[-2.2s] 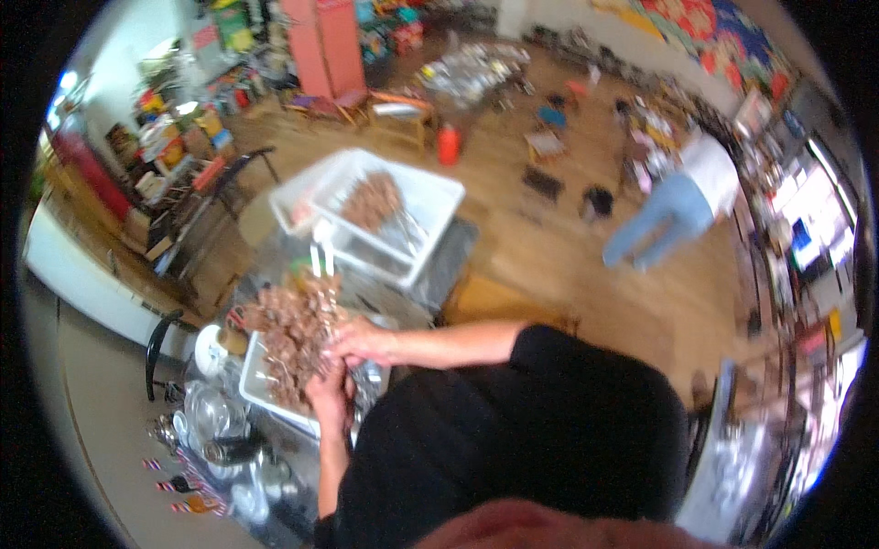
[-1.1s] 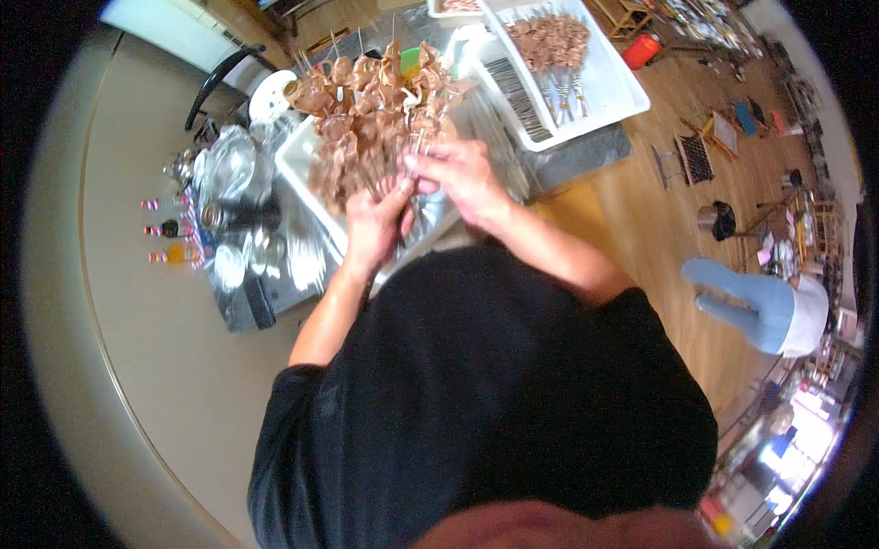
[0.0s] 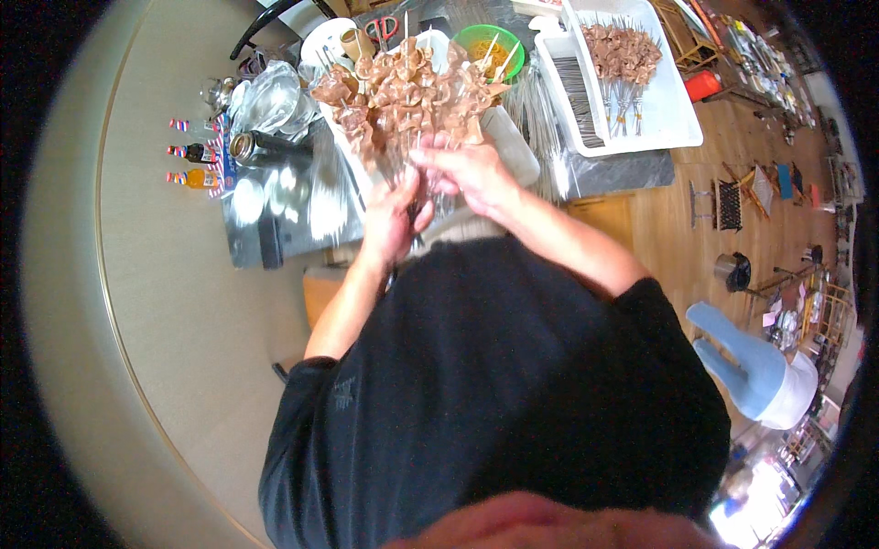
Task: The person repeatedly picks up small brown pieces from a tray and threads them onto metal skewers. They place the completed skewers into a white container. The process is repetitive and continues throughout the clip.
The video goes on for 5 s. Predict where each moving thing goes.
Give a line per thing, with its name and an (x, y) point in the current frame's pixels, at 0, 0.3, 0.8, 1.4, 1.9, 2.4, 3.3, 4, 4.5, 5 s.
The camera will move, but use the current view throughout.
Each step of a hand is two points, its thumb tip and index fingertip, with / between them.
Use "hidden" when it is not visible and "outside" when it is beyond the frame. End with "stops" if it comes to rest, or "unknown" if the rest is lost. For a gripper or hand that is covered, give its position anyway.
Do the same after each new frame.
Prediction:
bunch of meat skewers: (398, 103) (390, 103) (403, 109) (393, 113) (406, 131) (322, 105) (324, 281) (322, 304) (303, 272) (313, 211)
yellow rubber band: hidden hidden hidden hidden hidden hidden hidden hidden (490, 52) (433, 163)
left hand: (410, 168)/(432, 176) (413, 166)/(433, 179) (414, 166)/(437, 181) (404, 166)/(443, 189) (422, 185)/(431, 194) (383, 148)/(396, 145) (376, 234)/(375, 227) (369, 246)/(366, 250) (375, 220)/(368, 233) (406, 177)/(391, 191)
right hand: (418, 153)/(419, 148) (420, 154)/(421, 148) (415, 153)/(415, 151) (406, 155)/(407, 175) (398, 169)/(387, 173) (403, 173)/(402, 191) (496, 63)/(494, 60) (477, 59)/(489, 60) (495, 41)/(492, 43) (441, 183)/(432, 151)

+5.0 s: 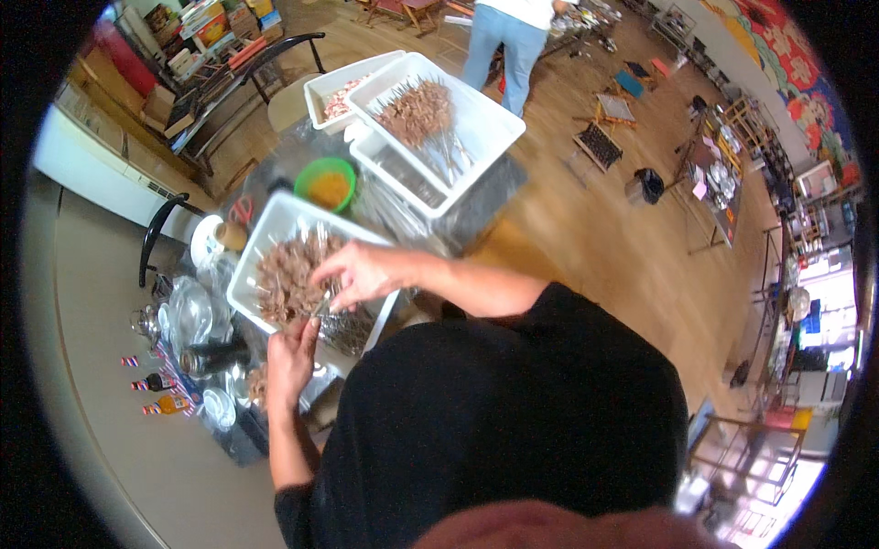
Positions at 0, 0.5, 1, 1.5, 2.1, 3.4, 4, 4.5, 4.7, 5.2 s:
bunch of meat skewers: (264, 380) (286, 374) (249, 368) (248, 376) (255, 388) (425, 119) (418, 118) stops
single meat skewer: hidden hidden hidden hidden hidden hidden hidden (300, 328) (302, 327) (278, 357)
left hand: (313, 320)/(311, 336) (289, 300)/(295, 318) (278, 296)/(281, 285) (312, 319)/(310, 319) (308, 324)/(304, 321) (354, 307)/(342, 289) (301, 341)/(292, 341) (310, 340)/(305, 341) (314, 341)/(309, 338) (306, 376)/(310, 377)
right hand: (336, 308)/(318, 289) (321, 318)/(326, 320) (332, 265)/(339, 274) (325, 280)/(334, 283) (323, 334)/(329, 333) (437, 135)/(440, 132) (364, 285)/(365, 280) (348, 310)/(354, 304) (340, 320)/(353, 306) (332, 330)/(346, 317)

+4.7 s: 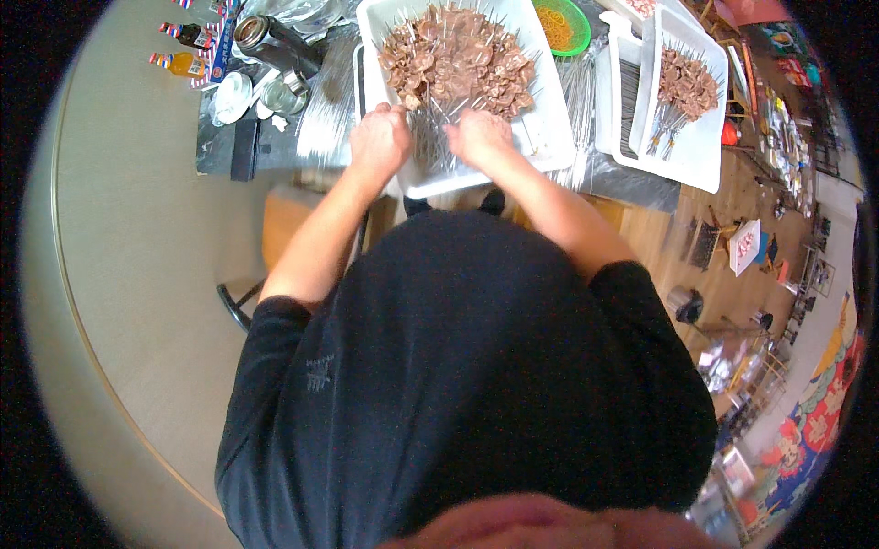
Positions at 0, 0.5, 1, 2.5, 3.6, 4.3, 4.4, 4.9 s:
bunch of meat skewers: (460, 71) (456, 72) (452, 70) (481, 73) outside (488, 19) (481, 22) (446, 21)
single meat skewer: (404, 99) (352, 103) (351, 110) (429, 84) hidden hidden hidden hidden
left hand: (401, 123)/(398, 115) (361, 146)/(361, 150) (355, 158)/(356, 161) (448, 115)/(453, 116) (543, 68)/(549, 61) (488, 105)/(501, 107) (481, 102)/(494, 107) (452, 104)/(467, 110)
right hand: (445, 130)/(466, 131) (425, 129)/(447, 132) (420, 127)/(442, 127) (468, 111)/(461, 113) (561, 106)/(526, 98) (503, 72)/(498, 77) (499, 74)/(490, 80) (470, 81)/(467, 82)

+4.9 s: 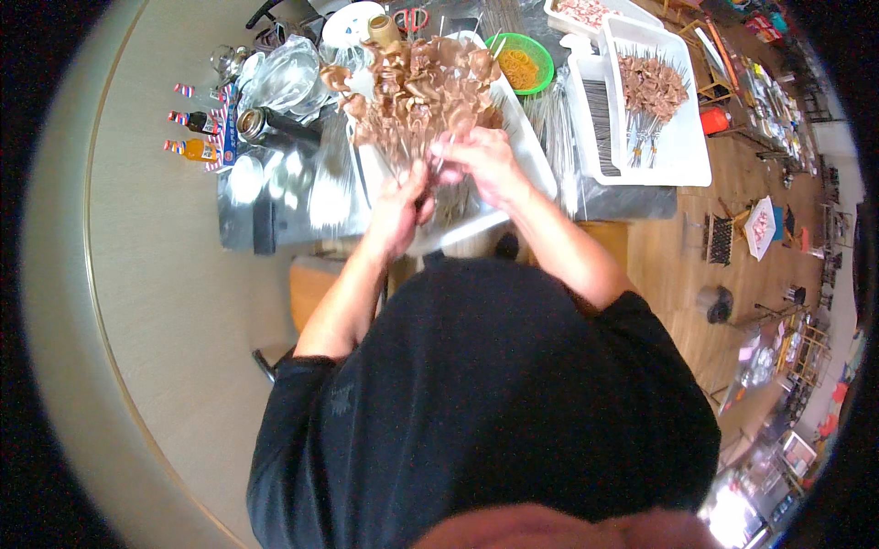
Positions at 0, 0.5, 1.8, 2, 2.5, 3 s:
bunch of meat skewers: (409, 93) (298, 129) (405, 84) (421, 81) (419, 89) (412, 94)
left hand: (429, 168)/(444, 170) (343, 193)/(355, 190) (433, 168)/(442, 166) (445, 168)/(456, 171) (450, 172)/(460, 171) (438, 170)/(452, 176)
right hand: (438, 145)/(437, 146) (452, 169)/(456, 173) (455, 132)/(458, 131) (468, 136)/(469, 133) (463, 136)/(464, 137) (456, 139)/(456, 145)

